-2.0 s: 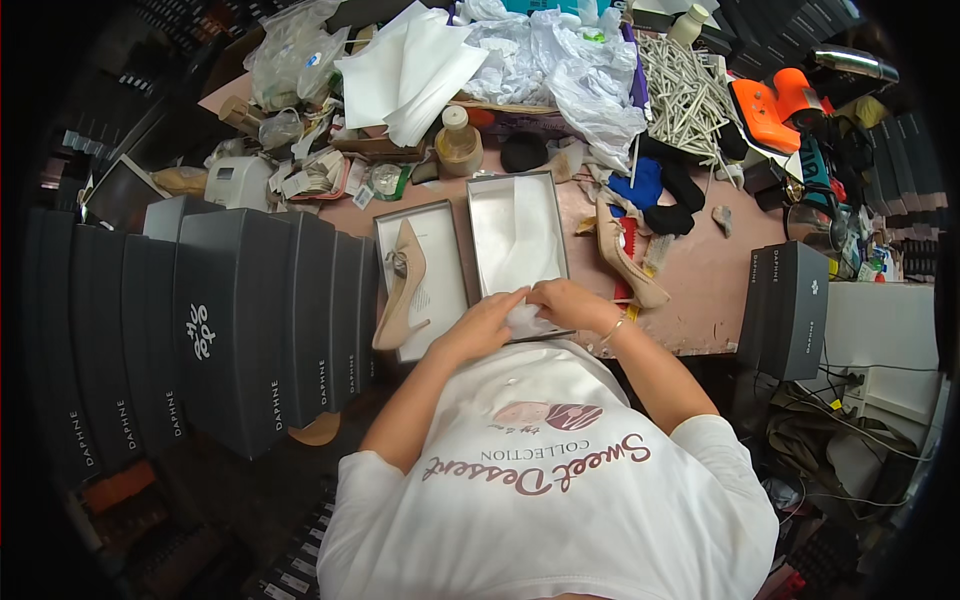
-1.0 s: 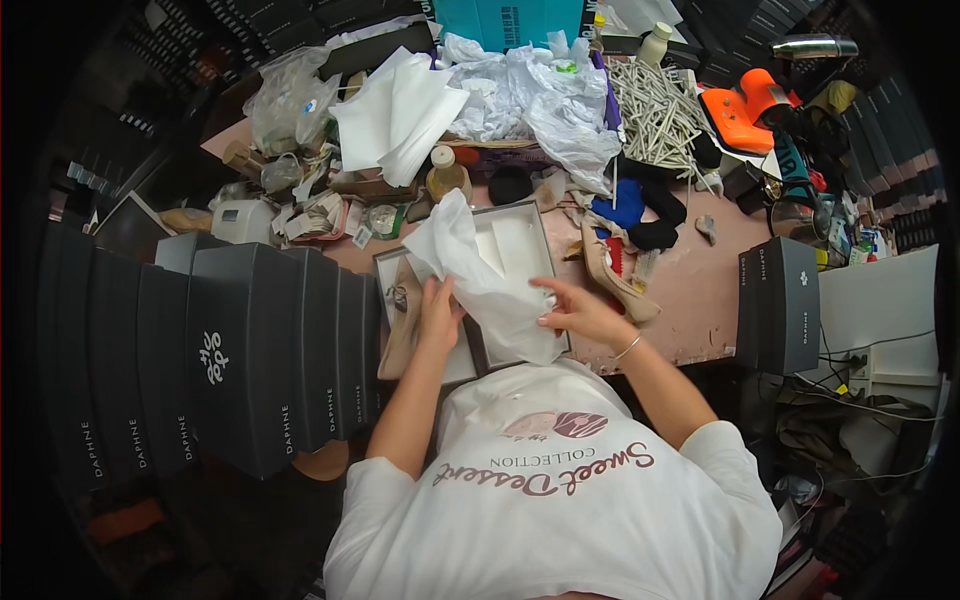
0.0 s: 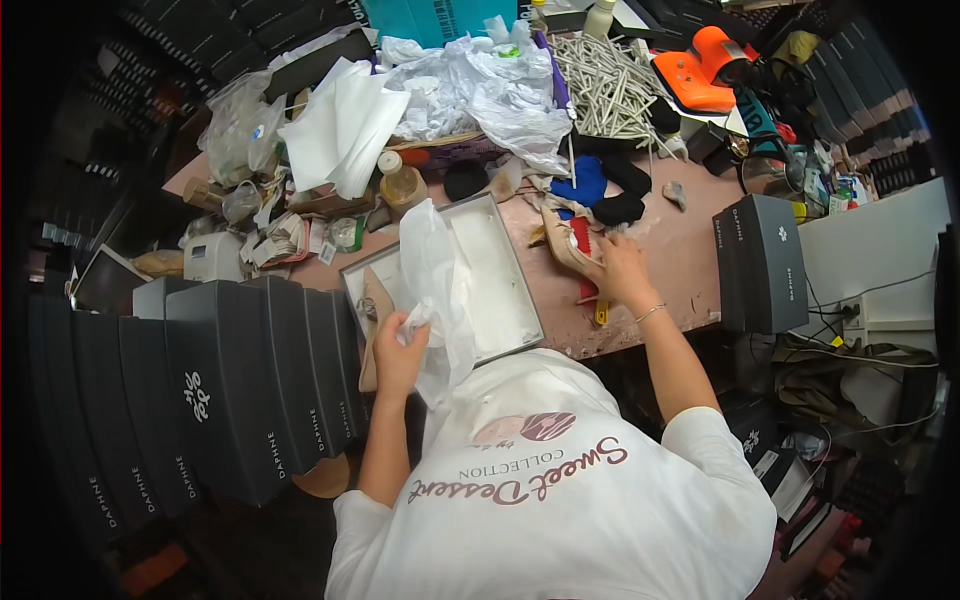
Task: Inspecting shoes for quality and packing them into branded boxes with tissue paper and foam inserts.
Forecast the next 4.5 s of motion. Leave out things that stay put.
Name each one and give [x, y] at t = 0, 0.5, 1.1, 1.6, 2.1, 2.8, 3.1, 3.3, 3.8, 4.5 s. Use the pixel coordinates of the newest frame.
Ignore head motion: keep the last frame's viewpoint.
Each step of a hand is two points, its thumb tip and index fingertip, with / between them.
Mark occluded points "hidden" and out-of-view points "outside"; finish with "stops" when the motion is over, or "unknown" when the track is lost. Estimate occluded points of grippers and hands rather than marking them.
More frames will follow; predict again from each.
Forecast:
beige high-heeled shoe: [573, 253] [571, 254] [535, 360] [565, 382] [668, 289] [665, 308] [662, 263] [649, 269] stops
white translucent shoe bag: [437, 300] [443, 281] [501, 281] [530, 323] [667, 291] [665, 312] [664, 258] [656, 263] stops
white translucent shoe bag: hidden hidden hidden hidden hidden hidden [484, 305] [484, 305] [476, 313] [450, 339]
left hand: [425, 324]/[421, 317] [428, 287]/[412, 280] [441, 357]/[434, 346] [519, 381]/[526, 366] [654, 405]/[677, 401] [658, 423]/[672, 414] [566, 331]/[568, 307] [495, 376]/[490, 375] [447, 296]/[442, 283] [367, 358]/[368, 347]
right hand: [590, 276]/[595, 255] [601, 301]/[587, 265] [561, 370]/[539, 345] [594, 415]/[563, 371] [650, 359]/[654, 326] [642, 298]/[642, 275] [640, 288]/[638, 269] [501, 319]/[489, 303] [479, 315]/[473, 287] [479, 334]/[473, 330]

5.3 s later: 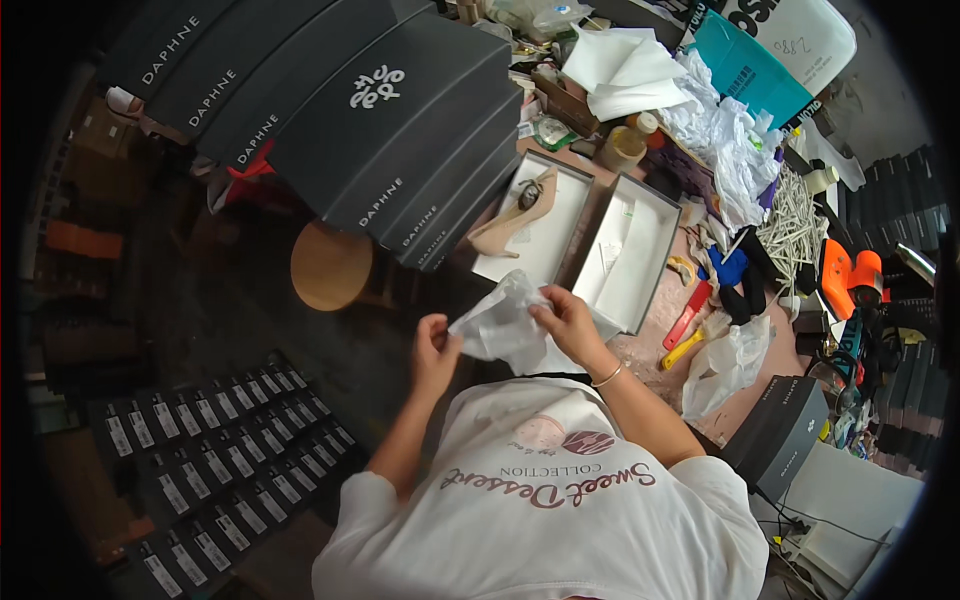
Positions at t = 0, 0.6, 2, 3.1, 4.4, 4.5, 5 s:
beige high-heeled shoe with buckle: [518, 216] [525, 213] [621, 301] [654, 203] [691, 337] [690, 335] [701, 319]
white translucent shoe bag: [506, 322] [444, 340] [583, 296] [611, 263] [722, 249] [733, 266] [718, 307]
left hand: [460, 339]/[446, 317] [427, 328]/[427, 310] [636, 286]/[638, 277] [655, 220]/[646, 175] [702, 286]/[714, 276] [703, 312]/[722, 302] [654, 416]/[693, 417]
right hand: [530, 310]/[529, 300] [473, 268]/[497, 232] [640, 275]/[649, 257] [648, 275]/[670, 230] [718, 371]/[699, 341] [711, 355]/[702, 327] [715, 314]/[708, 292]

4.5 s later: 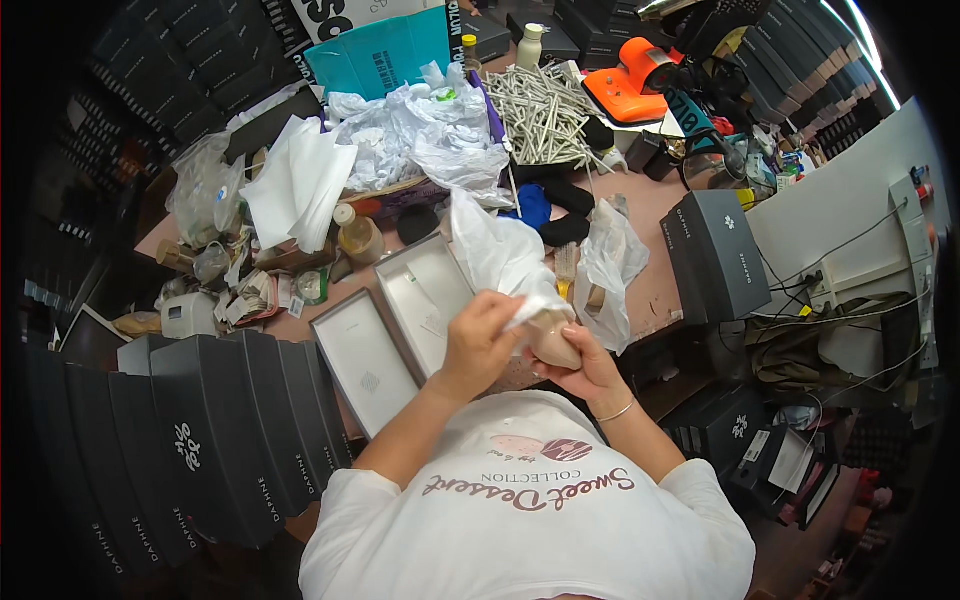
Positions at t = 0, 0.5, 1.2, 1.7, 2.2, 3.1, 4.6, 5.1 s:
beige high-heeled shoe: [600, 288] [600, 288] [600, 288] [600, 288] [600, 288] [600, 288] [462, 270] [453, 281]
beige high-heeled shoe with buckle: [543, 322] [539, 298] [500, 275] [543, 340] [502, 290] hidden hidden hidden
white translucent shoe bag: [609, 273] [609, 273] [609, 273] [609, 273] [609, 273] [609, 273] [475, 279] [463, 278]
white translucent shoe bag: [501, 259] [532, 292] [498, 272] [539, 340] [500, 290] [448, 364] hidden hidden
white foam divider sheet: [435, 282] [435, 282] [435, 282] [448, 305] [394, 259] [446, 329] hidden hidden
left hand: [517, 323]/[523, 299] [574, 420]/[602, 394] [491, 341]/[456, 300] [456, 351]/[470, 308] [391, 263]/[381, 231] [439, 350]/[431, 315] [439, 294]/[411, 253] [441, 282]/[430, 270]
right hand: [567, 332]/[542, 313] [536, 297]/[516, 282] [508, 290]/[508, 271] [551, 333]/[539, 324] [501, 322]/[495, 307] [479, 369]/[477, 355] [545, 295]/[545, 265] [462, 317]/[463, 267]

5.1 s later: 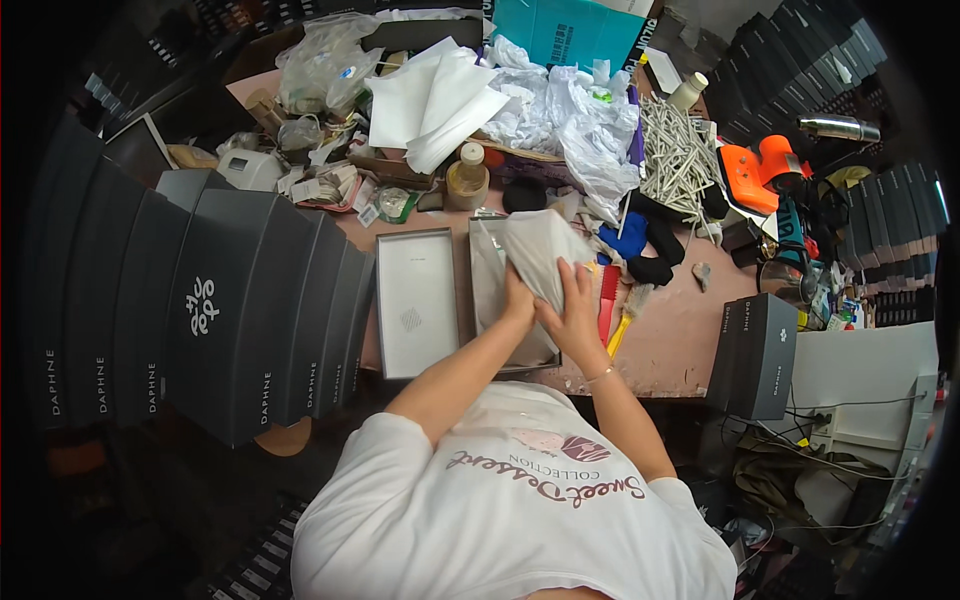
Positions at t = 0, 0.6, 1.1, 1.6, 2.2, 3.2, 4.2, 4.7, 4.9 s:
beige high-heeled shoe: [543, 267] [506, 288] hidden hidden hidden hidden hidden hidden hidden
white translucent shoe bag: [543, 267] [505, 288] hidden hidden hidden hidden hidden hidden hidden
gray shoebox base with white interior: [509, 292] [509, 292] [517, 302] [505, 298] [763, 363] [773, 363] stops
dark gray shoebox lid with white logo: [418, 303] [420, 296] [520, 292] [510, 291] [787, 366] [795, 365] stops
gray shoebox base with white interior: [242, 313] [242, 313] [242, 313] [242, 313] [242, 313] [476, 309] [533, 295] stops
dark gray shoebox lid with white logo: [204, 307] [204, 307] [204, 307] [204, 307] [204, 307] [473, 297] [409, 303] stops
silver glitter shoe with ankle strap: hidden hidden hidden hidden hidden hidden [513, 304] [553, 323] [494, 362]
white shoe wrapping tissue: hidden hidden hidden hidden hidden hidden [501, 275] [536, 268] [540, 297]
left hand: [528, 261]/[520, 245] [457, 344]/[454, 319] [470, 324]/[459, 308] [461, 300]/[469, 307] [553, 356]/[558, 326] [451, 344]/[422, 314] [504, 371]/[491, 368] [517, 268]/[521, 254] [521, 303]/[535, 330]
right hand: [540, 304]/[565, 259] [510, 306]/[511, 284] [551, 296]/[554, 286] [532, 313]/[543, 295] [803, 379]/[805, 372] [521, 343]/[519, 298] [528, 306]/[540, 275] [574, 314]/[560, 304] [532, 336]/[521, 319]

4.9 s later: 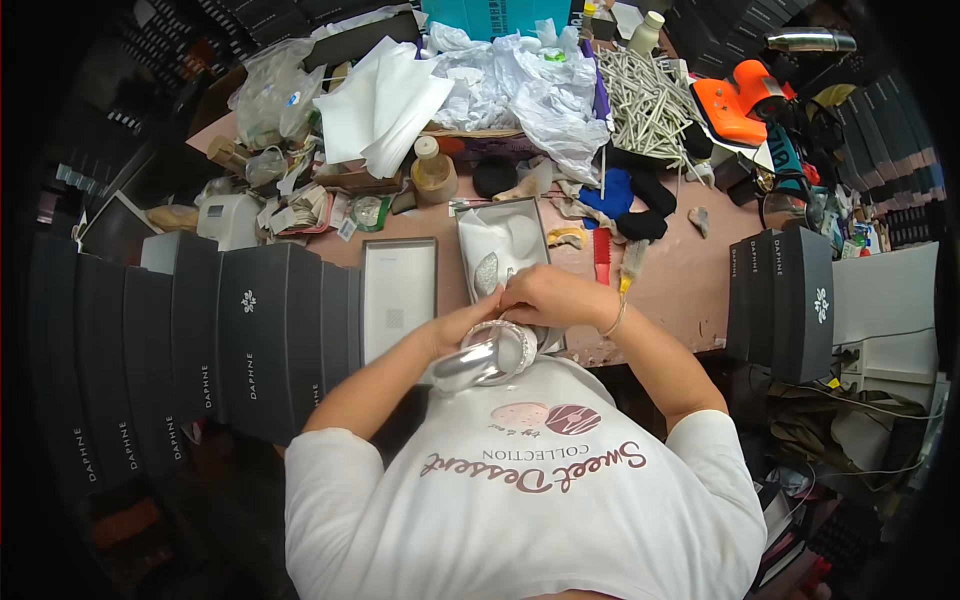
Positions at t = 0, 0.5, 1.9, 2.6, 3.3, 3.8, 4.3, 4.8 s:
silver glitter shoe with ankle strap: [486, 354] [464, 325] [478, 292] [463, 280] [467, 277] [479, 272] [491, 290] [450, 277]
small white foam toe insert: hidden hidden hidden hidden [565, 352] [487, 288] hidden hidden
left hand: [503, 289]/[526, 312] [457, 366]/[457, 323] [492, 374]/[479, 325] [465, 365]/[465, 310] [473, 357]/[463, 306] [496, 364]/[465, 301] [510, 348]/[486, 297] [463, 341]/[446, 303]
right hand: [518, 321]/[505, 305] [470, 400]/[474, 380] [534, 259]/[533, 248] [528, 234]/[523, 227] [579, 354]/[575, 345] [504, 289]/[507, 268] [481, 236]/[461, 204] [523, 256]/[519, 236]

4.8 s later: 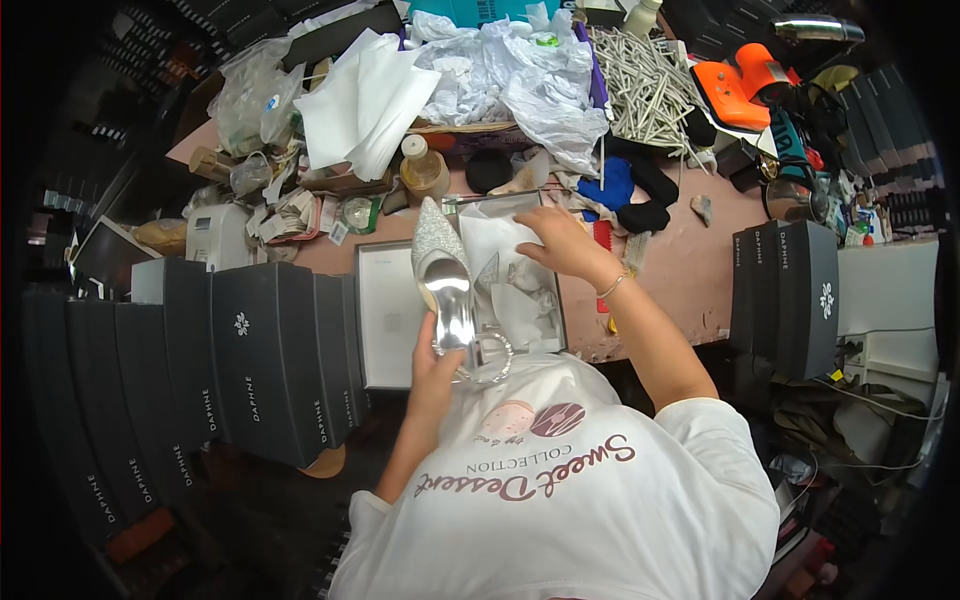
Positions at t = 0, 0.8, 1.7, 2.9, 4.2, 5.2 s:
silver glitter shoe with ankle strap: [446, 282] [464, 268] [483, 275] [414, 334] [437, 304] [413, 311]
small white foam toe insert: [525, 229] [477, 281] hidden hidden hidden hidden
silver marker pen: hidden hidden hidden hidden [316, 134] [364, 155]
left hand: [461, 348]/[442, 308] [475, 347]/[448, 302] [490, 368]/[470, 314] [379, 286]/[408, 266] [422, 263]/[444, 254] [389, 248]/[430, 241]
right hand: [521, 256]/[516, 234] [481, 303]/[479, 270] [473, 293]/[496, 194] [365, 244]/[363, 219] [325, 132]/[324, 122] [379, 125]/[376, 125]

